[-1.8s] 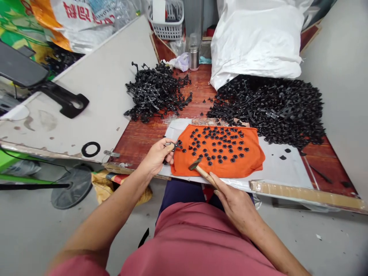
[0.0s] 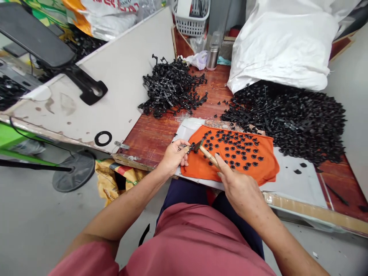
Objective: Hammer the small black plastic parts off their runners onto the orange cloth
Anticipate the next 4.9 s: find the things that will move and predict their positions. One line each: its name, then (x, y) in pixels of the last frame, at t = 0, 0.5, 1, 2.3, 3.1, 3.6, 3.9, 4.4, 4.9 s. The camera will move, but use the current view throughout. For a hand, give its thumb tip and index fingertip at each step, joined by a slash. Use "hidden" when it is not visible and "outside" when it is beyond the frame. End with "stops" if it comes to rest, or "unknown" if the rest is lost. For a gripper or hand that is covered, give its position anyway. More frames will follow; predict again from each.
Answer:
small wooden-handled hammer: (210, 157) (209, 157) (222, 160) (225, 172) (225, 177) (228, 177) stops
black plastic runner with parts: (189, 147) (188, 149) (190, 151) (192, 169) (199, 173) (202, 175) (201, 173) (202, 172) (195, 168)
left hand: (193, 145)/(190, 146) (186, 146)/(187, 142) (190, 149)/(193, 150) (193, 166)/(193, 167) (201, 160)/(200, 162) (204, 161)/(204, 164) (203, 162)/(202, 164) (205, 163)/(201, 162) (199, 157)/(198, 161)
right hand: (222, 175)/(215, 155) (223, 175)/(216, 155) (233, 176)/(225, 155) (237, 191)/(232, 171) (236, 196)/(229, 175) (239, 198)/(232, 175) stops

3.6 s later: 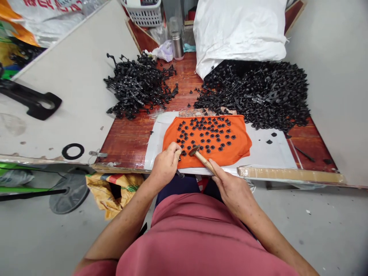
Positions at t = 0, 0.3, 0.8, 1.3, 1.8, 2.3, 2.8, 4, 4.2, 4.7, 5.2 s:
black plastic runner with parts: (179, 164) (179, 163) (181, 162) (171, 159) (175, 160) (175, 163) (174, 165) (177, 162) (177, 162) (179, 160) (180, 157)

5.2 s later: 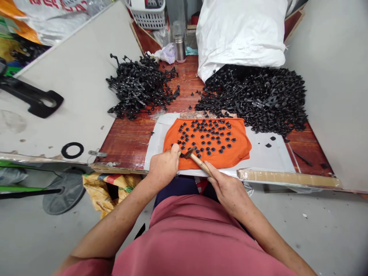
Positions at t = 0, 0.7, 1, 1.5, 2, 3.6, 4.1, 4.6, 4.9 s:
small wooden-handled hammer: (201, 164) (201, 163) (200, 163) (200, 163) (201, 162) (244, 157) (246, 150) stops
black plastic runner with parts: (180, 158) (178, 161) (178, 162) (176, 164) (178, 162) (138, 105) hidden hidden hidden
black branched plastic runner with parts: hidden hidden hidden hidden hidden hidden hidden (201, 82) (174, 102)
left hand: (178, 152)/(176, 153) (179, 153)/(178, 155) (176, 151)/(177, 152) (178, 151)/(177, 155) (178, 152)/(176, 153) (140, 100)/(133, 100) (193, 99)/(190, 100) (200, 80)/(195, 84) (175, 101)/(170, 100)
right hand: (212, 179)/(206, 162) (212, 178)/(205, 161) (212, 178)/(205, 160) (211, 178)/(205, 161) (214, 176)/(206, 159) (247, 169)/(245, 152) (247, 157)/(245, 148) stops

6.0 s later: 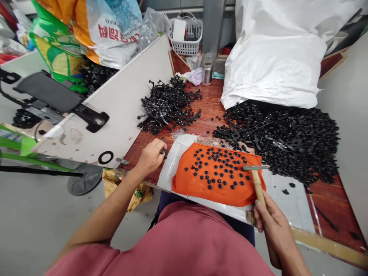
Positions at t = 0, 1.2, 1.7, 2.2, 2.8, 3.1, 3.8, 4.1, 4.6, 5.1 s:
small wooden-handled hammer: (259, 189) (259, 190) (260, 190) (259, 189) (259, 189) (260, 190) (226, 200) (218, 201) stops
black branched plastic runner with parts: (164, 152) (144, 153) (144, 153) (147, 152) (149, 152) (179, 180) (182, 187) (186, 190) stops
left hand: (161, 150)/(165, 150) (194, 183)/(192, 186) (191, 166)/(191, 169) (146, 154)/(150, 149) (150, 159)/(151, 153) (180, 181)/(179, 182) (182, 180)/(174, 190) (186, 185)/(176, 193) (186, 186)/(179, 196) (187, 186)/(180, 195)
right hand: (256, 199)/(255, 187) (255, 199)/(255, 187) (256, 199)/(256, 187) (254, 200)/(252, 189) (254, 199)/(255, 187) (254, 200)/(254, 187) (231, 218)/(225, 197) (226, 218)/(218, 196) stops

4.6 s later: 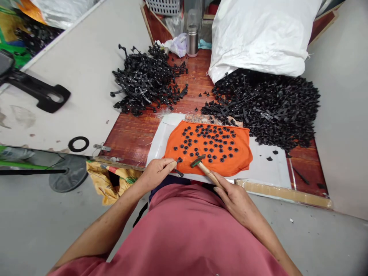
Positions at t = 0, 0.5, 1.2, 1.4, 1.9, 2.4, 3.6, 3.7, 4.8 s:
small wooden-handled hammer: (208, 173) (209, 174) (209, 173) (206, 169) (200, 168) (201, 168) (203, 165) (196, 165) (221, 168)
black branched plastic runner with parts: (177, 167) (177, 167) (169, 159) (164, 162) (173, 164) (178, 166) (178, 166) (178, 167) (166, 145)
left hand: (176, 164)/(170, 174) (177, 164)/(171, 173) (168, 155)/(165, 165) (163, 157)/(156, 168) (174, 158)/(170, 164) (178, 159)/(173, 168) (178, 160)/(175, 169) (178, 160)/(175, 169) (168, 148)/(168, 152)
right hand: (219, 188)/(209, 169) (219, 187)/(209, 169) (218, 186)/(208, 168) (214, 182)/(205, 164) (209, 182)/(202, 165) (209, 181)/(204, 166) (210, 178)/(204, 160) (209, 180)/(202, 162) (224, 180)/(221, 162)

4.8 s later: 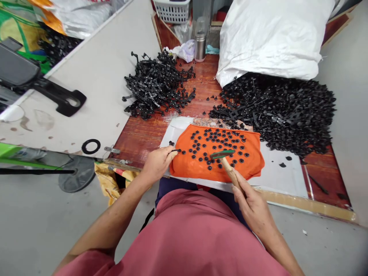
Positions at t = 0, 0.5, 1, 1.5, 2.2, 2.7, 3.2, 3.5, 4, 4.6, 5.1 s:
small wooden-handled hammer: (231, 173) (226, 172) (222, 169) (213, 163) (198, 157) (197, 158) (197, 157) (205, 152) (205, 149) (224, 162) (229, 168)
black branched plastic runner with parts: (175, 149) (176, 148) (176, 149) (177, 149) (177, 149) (176, 150) (171, 164) (171, 157) (195, 165) (188, 163) (192, 162)
left hand: (176, 152)/(176, 156) (179, 152)/(178, 156) (178, 151)/(179, 156) (179, 153)/(177, 154) (180, 154)/(176, 156) (179, 154)/(175, 156) (174, 164)/(177, 165) (172, 155)/(173, 158) (188, 162)/(188, 157) (183, 153)/(180, 164) (188, 152)/(185, 161)
right hand: (234, 187)/(231, 167) (231, 186)/(226, 168) (228, 183)/(223, 164) (223, 178)/(217, 160) (210, 173)/(203, 155) (208, 172)/(203, 154) (209, 170)/(202, 153) (211, 164)/(207, 148) (200, 165)/(200, 166) (229, 176)/(224, 177) (233, 181)/(227, 175)

